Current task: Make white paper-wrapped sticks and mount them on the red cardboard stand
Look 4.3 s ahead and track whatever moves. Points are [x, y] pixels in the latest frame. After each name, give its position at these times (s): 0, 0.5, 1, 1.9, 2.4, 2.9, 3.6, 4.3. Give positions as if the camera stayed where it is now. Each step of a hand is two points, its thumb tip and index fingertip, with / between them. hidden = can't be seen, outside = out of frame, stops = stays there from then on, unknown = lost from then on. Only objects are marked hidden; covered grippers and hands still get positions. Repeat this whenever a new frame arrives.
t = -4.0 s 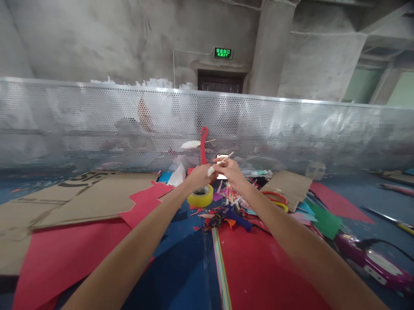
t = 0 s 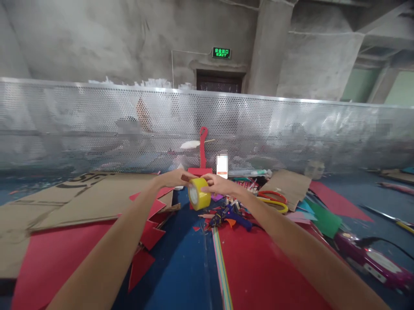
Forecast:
left hand: [193, 187]/[200, 183] [191, 183]/[202, 181] [197, 180]/[203, 177] [199, 192]/[209, 173] [201, 192]/[209, 180] [201, 189]/[198, 189] [195, 186]/[199, 189] [198, 187]/[202, 191]
right hand: [201, 192]/[199, 180] [196, 185]/[200, 175] [200, 180]/[202, 177] [201, 179]/[202, 176] [200, 181]/[202, 174] [202, 193]/[200, 179] [205, 190]/[201, 179] [206, 191]/[201, 180]

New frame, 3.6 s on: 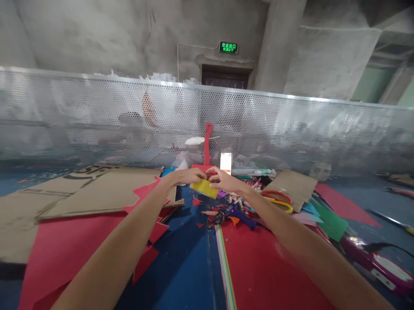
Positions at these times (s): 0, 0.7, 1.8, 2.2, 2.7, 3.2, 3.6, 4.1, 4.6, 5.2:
left hand: [200, 182]/[203, 186] [202, 183]/[206, 187] [204, 178]/[213, 181] [209, 182]/[212, 183] [210, 179]/[210, 183] [209, 176]/[209, 178] [205, 173]/[204, 176] [204, 174]/[207, 176] [203, 173]/[203, 176] [203, 174]/[207, 173]

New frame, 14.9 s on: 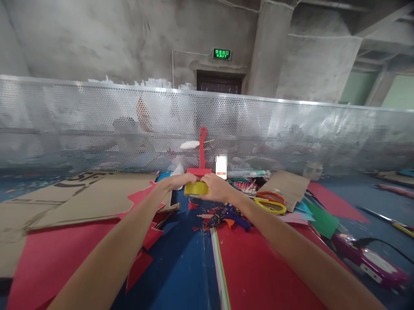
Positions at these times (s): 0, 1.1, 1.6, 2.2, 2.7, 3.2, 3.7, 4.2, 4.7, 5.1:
yellow tape roll: [197, 189] [202, 189] [200, 190] [199, 188] [200, 188] [199, 189] [199, 189] [201, 188] [205, 183] [194, 194]
right hand: [197, 198]/[200, 184] [204, 195]/[205, 184] [204, 196]/[203, 185] [205, 188]/[201, 179] [206, 188]/[201, 176] [206, 186]/[201, 180] [206, 186]/[201, 180] [208, 184]/[203, 176] [214, 178]/[208, 170] [204, 191]/[199, 179]

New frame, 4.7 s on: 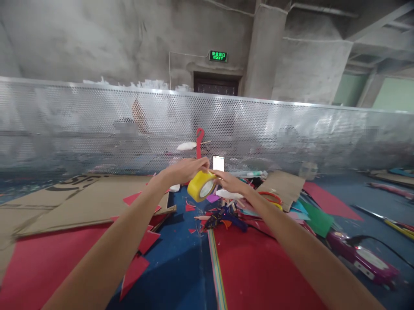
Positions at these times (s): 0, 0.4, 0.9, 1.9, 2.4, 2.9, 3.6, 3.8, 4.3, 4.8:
yellow tape roll: [202, 185] [191, 196] [193, 196] [189, 193] stops
scissors with yellow and red handles: [267, 202] [267, 202] [267, 202] [267, 202] [263, 203] [263, 202] [262, 178] [249, 177] [234, 185] [226, 185]
left hand: [201, 170]/[205, 171] [195, 174]/[198, 176] [196, 174]/[199, 178] [193, 171]/[193, 174] [193, 171]/[193, 174] [194, 171]/[193, 174] [193, 171]/[194, 174] [193, 171]/[193, 174] [195, 171]/[194, 174] [199, 171]/[198, 174]
right hand: [211, 180]/[205, 172] [201, 193]/[195, 180] [201, 187]/[195, 181] [262, 199]/[253, 193] [265, 206]/[251, 197] [264, 198]/[256, 193] [256, 177]/[252, 170] [249, 183]/[238, 170] [234, 197]/[222, 183] [216, 192]/[215, 185]

